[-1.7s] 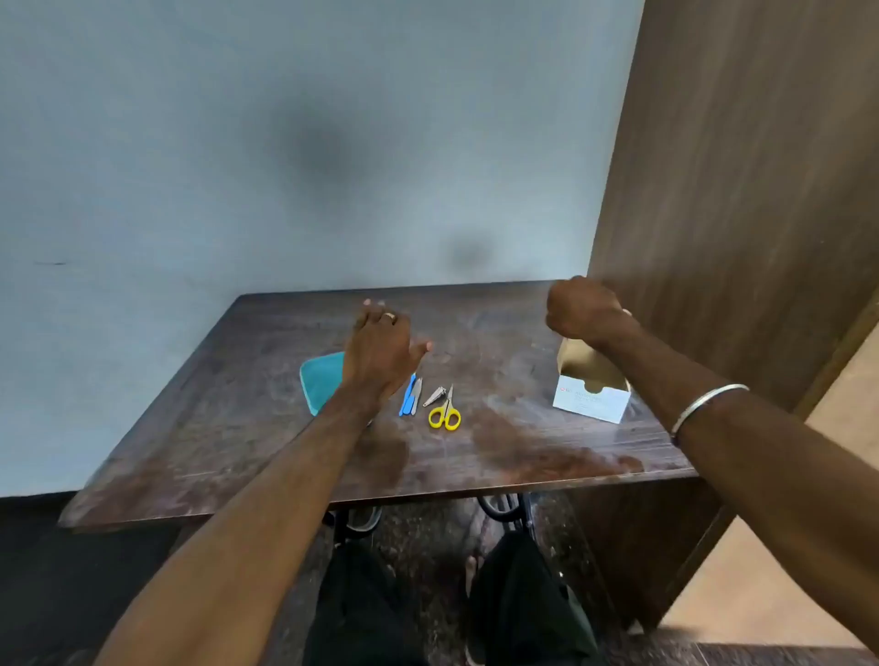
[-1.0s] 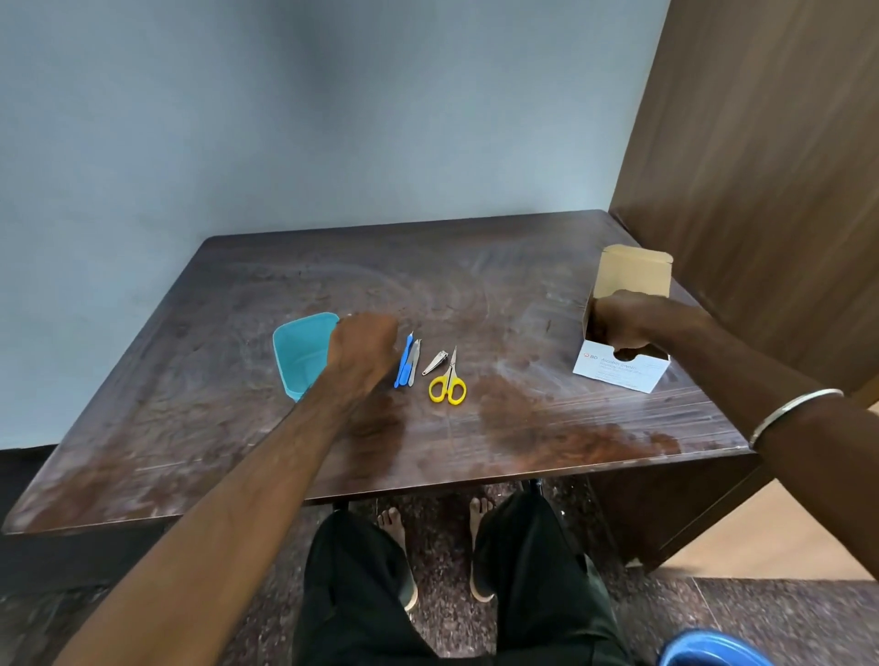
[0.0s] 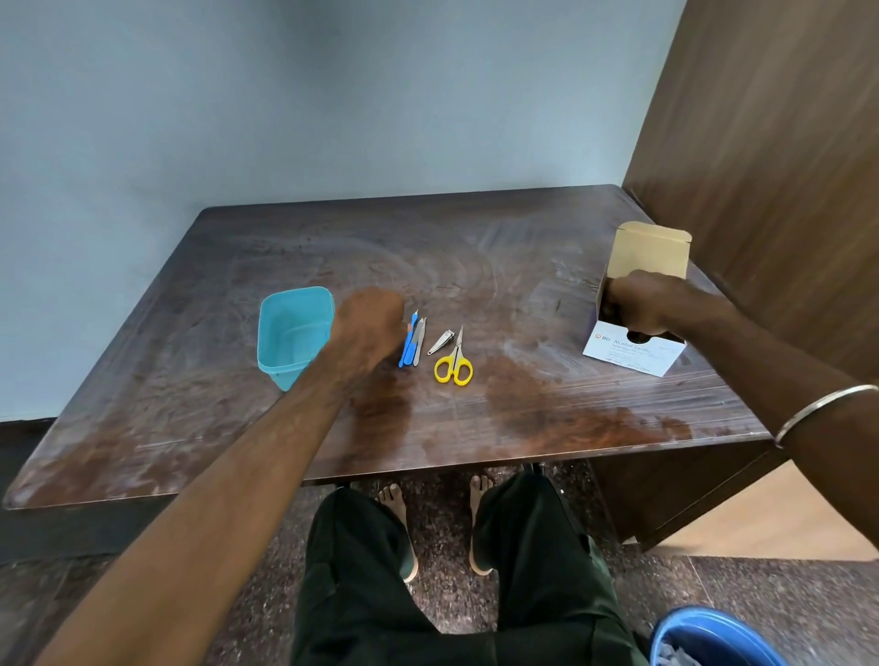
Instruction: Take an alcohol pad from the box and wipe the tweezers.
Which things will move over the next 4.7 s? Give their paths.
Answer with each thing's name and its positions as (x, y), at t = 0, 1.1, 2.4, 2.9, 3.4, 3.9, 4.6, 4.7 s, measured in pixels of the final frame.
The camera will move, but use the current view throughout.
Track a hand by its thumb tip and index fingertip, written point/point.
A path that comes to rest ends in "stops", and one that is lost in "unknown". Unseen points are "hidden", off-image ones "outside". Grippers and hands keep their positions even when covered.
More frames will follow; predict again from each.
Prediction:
blue cuticle tool with metal tip: (409, 334) (409, 308) (414, 248) (422, 252) (426, 251) (420, 265) stops
white alcohol pad: hidden (632, 280) (432, 243) (432, 244) (429, 242) (437, 255) stops
left hand: (395, 318)/(388, 323) (401, 314)/(393, 320) (412, 247)/(420, 254) (419, 249)/(421, 243) (424, 246)/(414, 234) (431, 254)/(417, 228) (432, 254)/(418, 233) (430, 253)/(418, 236)
right hand: (629, 319)/(619, 324) (634, 264)/(625, 275) (437, 242)/(437, 239) (436, 244)/(432, 242) (436, 247)/(433, 244) (440, 251)/(436, 260) (441, 249)/(439, 254) (440, 247)/(438, 251)

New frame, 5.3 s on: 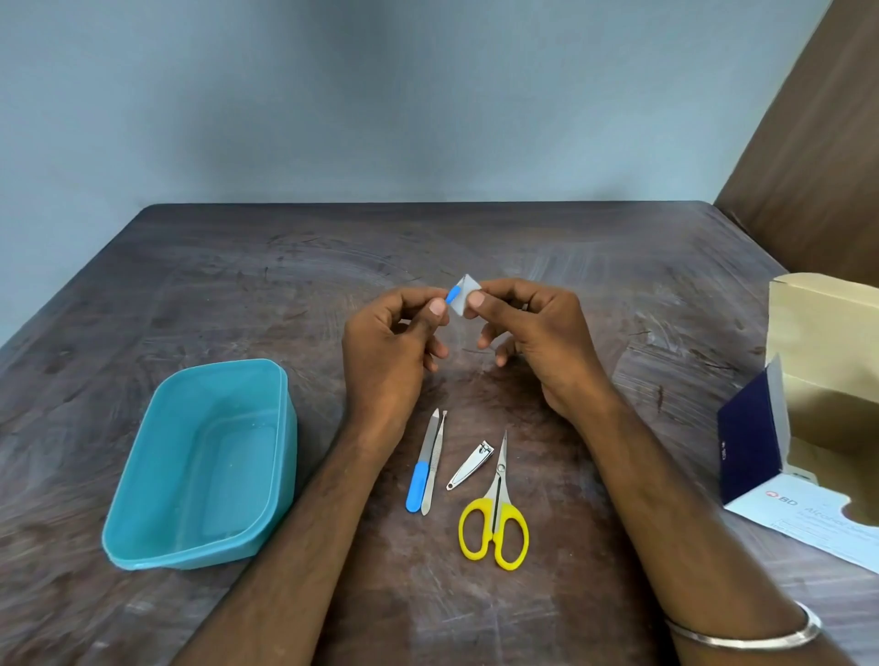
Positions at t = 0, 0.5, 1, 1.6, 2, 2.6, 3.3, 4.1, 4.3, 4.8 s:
blue cuticle tool with metal tip: (448, 299) (451, 334) (468, 305) (479, 294) (473, 287) (470, 268) (464, 259) (396, 298) (393, 293) (403, 300)
white alcohol pad: (464, 294) (472, 289) (487, 274) (491, 272) (481, 273) (461, 285) (453, 286) (426, 327) (430, 329) (442, 322)
left hand: (434, 302)/(442, 292) (453, 301)/(448, 297) (451, 313)/(470, 317) (470, 308)/(473, 307) (453, 313)/(459, 315) (450, 302)/(464, 318) (449, 306)/(458, 331) (382, 275)/(396, 279) (376, 277)/(392, 272) (382, 276)/(391, 266)
right hand: (476, 296)/(469, 292) (474, 289)/(465, 297) (489, 279)/(474, 281) (493, 272)/(479, 280) (481, 276)/(470, 279) (467, 287)/(455, 293) (458, 289)/(446, 297) (424, 332)/(423, 330) (428, 332)/(427, 333) (444, 322)/(439, 322)

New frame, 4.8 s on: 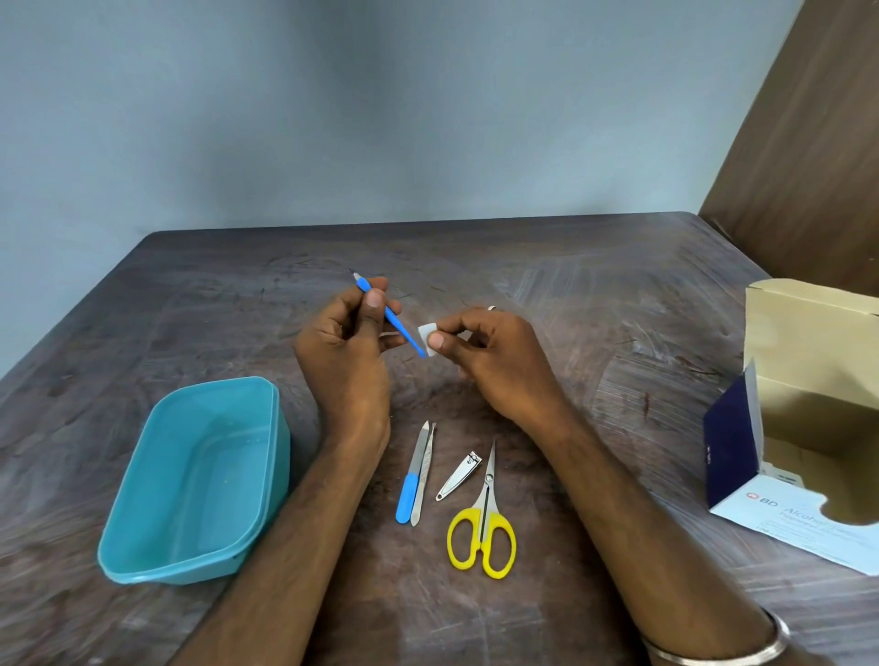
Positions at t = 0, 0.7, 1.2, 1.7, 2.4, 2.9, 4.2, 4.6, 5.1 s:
blue cuticle tool with metal tip: (390, 316) (432, 343) (439, 349) (437, 353) (442, 347) (433, 343) (270, 433) hidden hidden
white alcohol pad: (429, 336) (436, 312) (444, 312) (443, 317) (441, 307) (459, 317) (482, 310) stops
left hand: (369, 294)/(378, 284) (431, 316)/(432, 300) (436, 341)/(444, 308) (434, 343)/(444, 312) (430, 340)/(439, 306) (426, 332)/(417, 292) (241, 448)/(273, 405) (259, 419)/(290, 386) (285, 382)/(280, 358)
right hand: (431, 336)/(426, 336) (437, 313)/(441, 301) (453, 314)/(447, 300) (452, 313)/(449, 303) (451, 312)/(449, 301) (466, 317)/(465, 310) (476, 311)/(477, 292) (475, 310)/(477, 296) (475, 307)/(476, 301)

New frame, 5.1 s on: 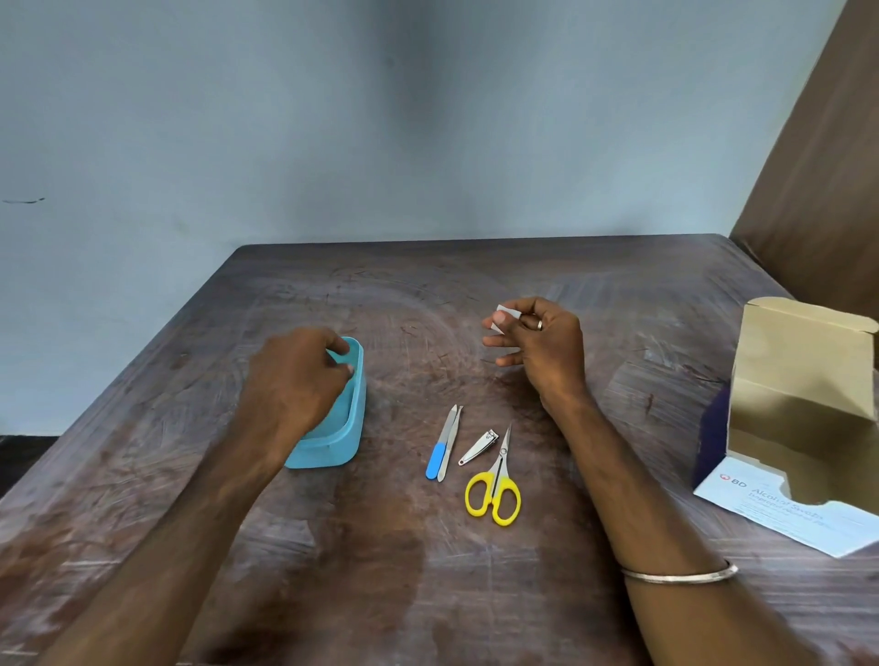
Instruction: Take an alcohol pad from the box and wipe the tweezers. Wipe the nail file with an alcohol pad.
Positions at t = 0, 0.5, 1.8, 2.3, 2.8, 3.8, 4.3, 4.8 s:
white alcohol pad: (505, 316) (507, 316) (505, 313) (493, 310) (490, 303) (481, 325) (492, 313) (504, 297)
nail file with blue handle: (441, 444) (444, 441) (465, 327) (460, 318) (458, 324) (444, 324) (449, 329) (449, 319)
left hand: (347, 363)/(343, 346) (442, 437)/(426, 435) (467, 328)/(465, 329) (458, 314)/(459, 311) (455, 319)/(459, 314) (439, 318)/(439, 308) (451, 324)/(451, 316) (446, 319)/(447, 312)
right hand: (500, 313)/(501, 308) (507, 315)/(504, 306) (507, 309)/(506, 305) (502, 310)/(493, 304) (495, 306)/(489, 299) (485, 323)/(480, 329) (496, 313)/(489, 315) (509, 301)/(503, 297)

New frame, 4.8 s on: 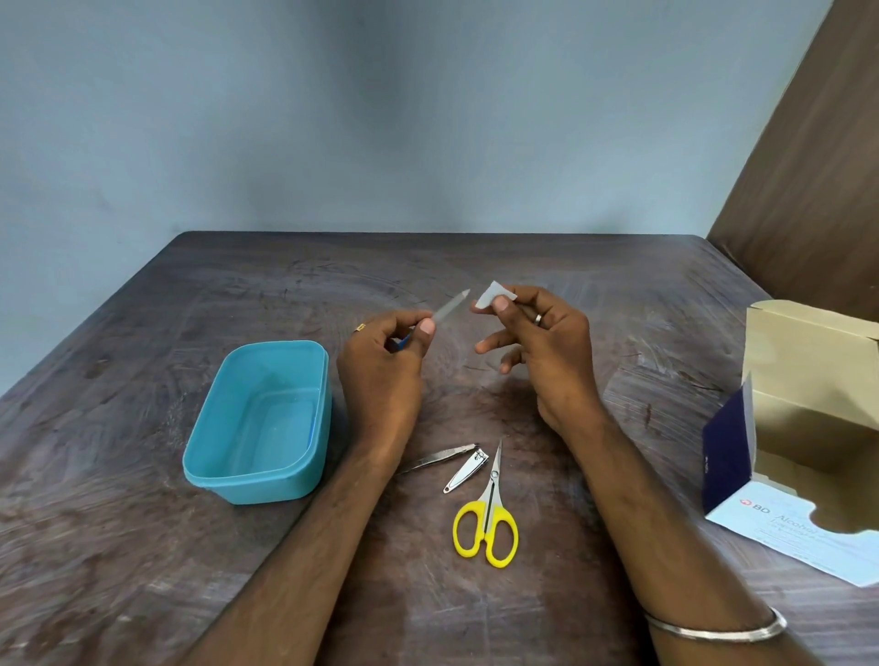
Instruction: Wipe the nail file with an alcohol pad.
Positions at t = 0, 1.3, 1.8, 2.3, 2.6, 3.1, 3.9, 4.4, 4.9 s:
white alcohol pad: (493, 295) (446, 347) (449, 351) (448, 361) (447, 364) (447, 360) (443, 347) (447, 348) (451, 349)
nail file with blue handle: (430, 320) (439, 330) (439, 336) (431, 336) (430, 334) (423, 330) (429, 334) (421, 338) (419, 333)
left hand: (428, 320)/(428, 311) (437, 318)/(432, 318) (431, 319)/(430, 318) (423, 317)/(421, 317) (421, 316)/(423, 316) (412, 314)/(413, 314) (421, 310)/(404, 308) (410, 309)/(383, 299) (406, 306)/(378, 301)
right hand: (499, 300)/(492, 295) (449, 355)/(447, 337) (449, 343)/(448, 343) (445, 352)/(445, 357) (443, 350)/(445, 363) (443, 349)/(448, 367) (442, 348)/(440, 336) (427, 353)/(427, 339) (440, 353)/(437, 344)

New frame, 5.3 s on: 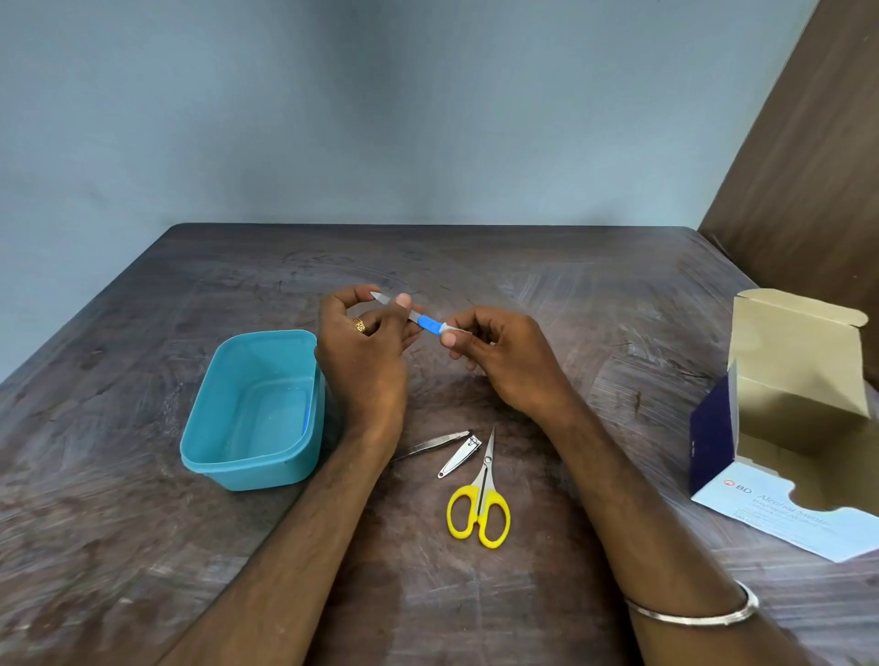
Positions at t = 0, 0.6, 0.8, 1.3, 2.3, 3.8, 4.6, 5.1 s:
white alcohol pad: (450, 330) (493, 282) (476, 294) (494, 281) (458, 329) (486, 318) stops
nail file with blue handle: (416, 317) (467, 313) (460, 311) (466, 316) hidden (274, 375) (293, 420) hidden
left hand: (401, 293)/(374, 289) (461, 326)/(459, 331) (456, 326)/(455, 332) (464, 332)/(461, 337) (441, 322)/(438, 322) (286, 350)/(280, 346) (282, 373)/(309, 354) (289, 374)/(315, 359)
right hand: (445, 333)/(444, 335) (489, 286)/(480, 293) (471, 300)/(465, 303) (490, 286)/(483, 288) (458, 335)/(454, 322) (482, 319)/(489, 305) (484, 319)/(489, 311) (480, 318)/(487, 312)

